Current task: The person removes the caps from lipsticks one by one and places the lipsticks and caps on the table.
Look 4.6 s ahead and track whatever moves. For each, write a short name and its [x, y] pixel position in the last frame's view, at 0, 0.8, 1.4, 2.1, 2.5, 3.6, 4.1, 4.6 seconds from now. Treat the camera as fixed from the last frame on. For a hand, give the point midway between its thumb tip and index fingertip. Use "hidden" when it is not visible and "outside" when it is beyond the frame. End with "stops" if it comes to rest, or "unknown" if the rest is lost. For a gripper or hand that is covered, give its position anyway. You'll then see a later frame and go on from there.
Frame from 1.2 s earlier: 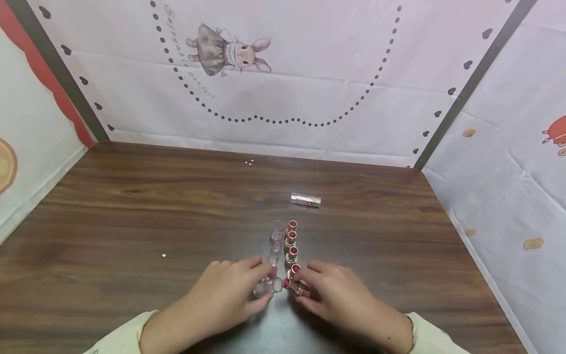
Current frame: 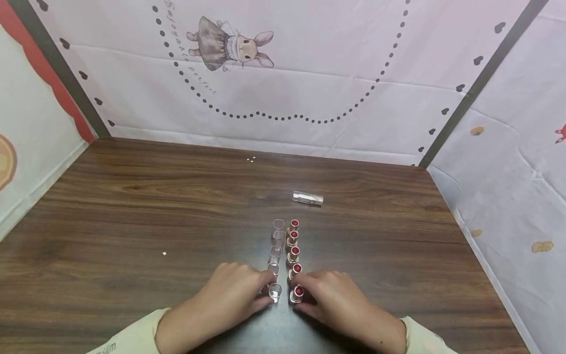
red lipstick in gold tube: [312, 200] [312, 200] [311, 199] [311, 200] [317, 200] [302, 246] [301, 256] [299, 254]
clear lipstick cap: [303, 198] [303, 198] [302, 197] [302, 197] [307, 197] [288, 244] [286, 255] [285, 253]
left hand: [260, 292] [257, 292] [257, 293] [253, 297] [254, 265] [279, 240] [283, 256] [280, 254]
right hand: [284, 295] [312, 222] [301, 197] [302, 202] [306, 204] [289, 249] [288, 257] [288, 256]

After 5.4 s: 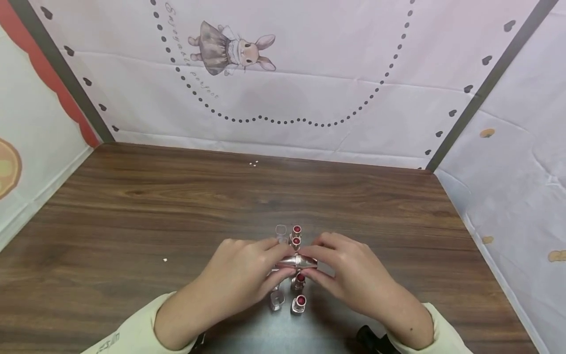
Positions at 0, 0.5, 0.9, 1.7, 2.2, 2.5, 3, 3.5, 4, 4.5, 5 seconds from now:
red lipstick in gold tube: [302, 262] [302, 262] [303, 262] [303, 261] [305, 258] [306, 257] [305, 253] [307, 250] [316, 234] [316, 213] [300, 220]
clear lipstick cap: [287, 262] [287, 261] [287, 261] [288, 259] [287, 256] [284, 255] [277, 251] [275, 247] [268, 233] [264, 217] [273, 218]
left hand: [284, 262] [284, 262] [284, 261] [284, 260] [282, 257] [279, 256] [272, 250] [272, 246] [264, 233] [258, 216] [266, 218]
right hand: [289, 263] [289, 263] [290, 264] [290, 262] [293, 259] [295, 258] [295, 257] [299, 254] [304, 238] [305, 219] [291, 225]

